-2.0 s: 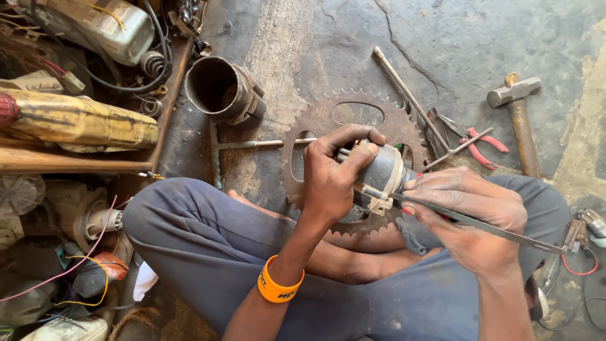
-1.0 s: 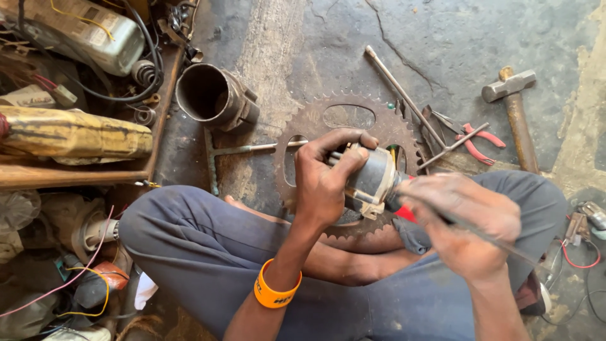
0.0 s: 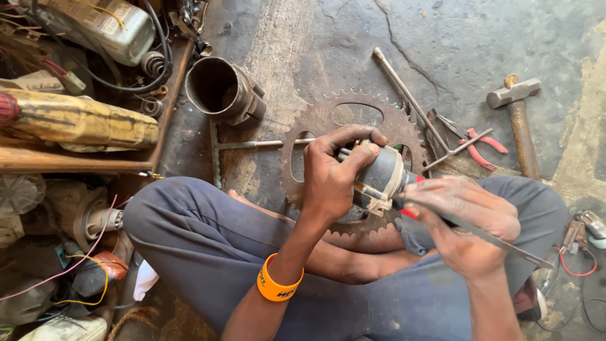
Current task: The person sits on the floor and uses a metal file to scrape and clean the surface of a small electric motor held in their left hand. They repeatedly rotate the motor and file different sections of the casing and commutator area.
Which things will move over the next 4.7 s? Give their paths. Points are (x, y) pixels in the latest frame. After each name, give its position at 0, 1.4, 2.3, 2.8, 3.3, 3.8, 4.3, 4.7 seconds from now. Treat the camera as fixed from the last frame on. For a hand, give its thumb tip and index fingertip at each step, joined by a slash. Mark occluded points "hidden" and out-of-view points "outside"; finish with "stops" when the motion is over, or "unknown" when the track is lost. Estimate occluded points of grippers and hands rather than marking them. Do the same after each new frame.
small electric motor with red band: (386, 180) (387, 180) (386, 151) (396, 179) (395, 186) (393, 187) (399, 197) (399, 191)
flat blue-grey metal file blade: (473, 230) (474, 221) (469, 233) (467, 239) (488, 236) (473, 236) (474, 220) (475, 214)
left hand: (370, 149)/(380, 144) (369, 150)/(378, 143) (370, 138)/(378, 129) (373, 152)/(382, 144) (374, 153)/(387, 148) stops
right hand: (412, 202)/(417, 188) (406, 210)/(409, 193) (434, 207)/(437, 191) (414, 219)/(419, 200) (422, 198)/(428, 185) (415, 199)/(420, 185) (428, 184)/(428, 172) (425, 186)/(423, 171)

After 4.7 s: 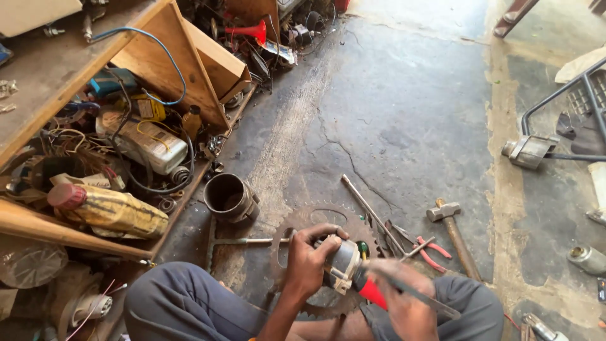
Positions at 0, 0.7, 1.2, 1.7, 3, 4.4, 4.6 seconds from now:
small electric motor with red band: (355, 275) (361, 270) (366, 276) (353, 290) (351, 288) (376, 277) (372, 288)
flat blue-grey metal file blade: (415, 293) (418, 282) (420, 318) (418, 296) (415, 281) (433, 298) (429, 304)
left hand: (337, 243)/(345, 241) (342, 245)/(343, 227) (346, 236)/(343, 227) (337, 241)/(341, 239) (335, 236)/(341, 243) (362, 264)/(350, 235) (341, 293)/(316, 253)
right hand: (376, 272)/(372, 259) (392, 270)/(384, 263) (396, 285)/(394, 275) (375, 276)/(378, 263) (378, 264)/(377, 252) (410, 280)/(412, 265) (408, 286)/(412, 270)

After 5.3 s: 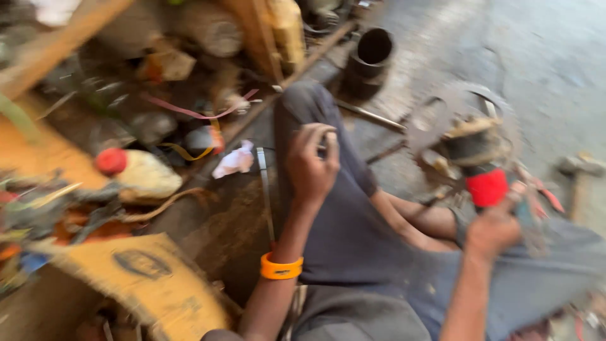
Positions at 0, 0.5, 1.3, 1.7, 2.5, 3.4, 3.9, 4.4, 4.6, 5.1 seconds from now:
small electric motor with red band: (479, 170) (461, 172) (492, 170) (491, 140) (532, 144) (474, 137) (461, 172) (498, 158) (503, 150) (498, 147)
flat blue-grey metal file blade: (528, 218) (496, 231) (522, 217) (541, 210) (590, 193) (538, 214) (518, 223) (515, 203) (548, 216) hidden
maroon cloth rag: (548, 339) (548, 339) (548, 339) (452, 202) (328, 130) (354, 202) hidden hidden hidden (276, 161)
left hand: (325, 132)/(327, 129) (383, 155)/(380, 150) outside (588, 281)/outside (330, 130)/(313, 116) (356, 203)/(363, 194) (332, 128)/(333, 127) (532, 135)/(563, 86) (501, 145)/(523, 104) (507, 129)/(508, 109)
right hand: (515, 189)/(517, 180) (494, 201)/(491, 191) (528, 194)/(530, 180) (527, 192)/(531, 184) (380, 172)/(379, 151) (384, 131)/(366, 142) (506, 192)/(487, 207) (509, 175)/(497, 169) (529, 192)/(517, 187) (598, 318)/outside

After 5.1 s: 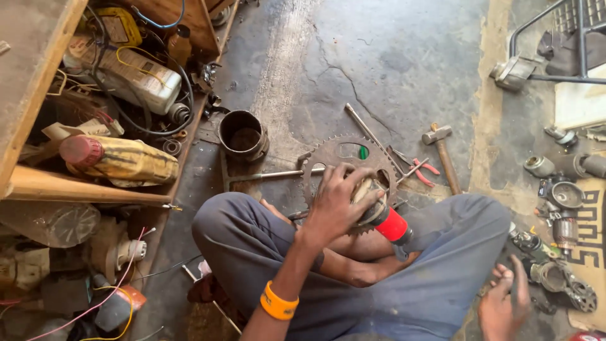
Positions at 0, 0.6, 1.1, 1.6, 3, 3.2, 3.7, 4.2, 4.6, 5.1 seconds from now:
small electric motor with red band: (382, 215) (402, 221) (397, 228) (385, 248) (381, 237) (380, 238) (378, 239) (377, 238) (374, 237) (372, 234)
flat blue-grey metal file blade: hidden hidden (525, 254) (433, 239) (424, 240) (425, 245) (425, 254) (427, 257) (419, 257) (421, 264)
left hand: (381, 198)/(372, 171) (398, 191)/(390, 180) (377, 213)/(378, 187) (373, 213)/(370, 203) (366, 207)/(370, 200) (366, 206)/(369, 200) (365, 205)/(368, 198) (365, 203)/(368, 195) (365, 202)/(368, 197) (366, 198)/(368, 195)
right hand: (504, 271)/(510, 256) (496, 223)/(506, 213) (526, 232)/(496, 218) (404, 225)/(398, 211) (398, 226)/(395, 214) (398, 226)/(396, 214) (397, 232)/(394, 221) (400, 235)/(396, 226) (393, 238)/(392, 227) (393, 239)/(392, 229)

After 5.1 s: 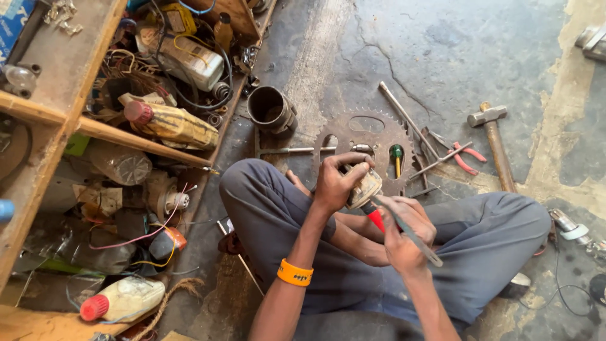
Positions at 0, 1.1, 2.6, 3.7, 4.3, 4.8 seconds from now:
small electric motor with red band: (369, 201) (375, 204) (389, 179) stops
flat blue-grey metal file blade: (408, 231) (413, 222) (414, 221) (427, 190) stops
left hand: (365, 166)/(370, 164) (370, 164)/(369, 160) (368, 151)/(376, 137) (374, 155)/(376, 145) (379, 143)/(387, 142) (380, 142)/(387, 142)
right hand: (384, 205)/(383, 194) (392, 205)/(391, 197) (417, 189)/(427, 168) (408, 177)/(412, 162) (414, 178)/(413, 167) (413, 174)/(413, 163)

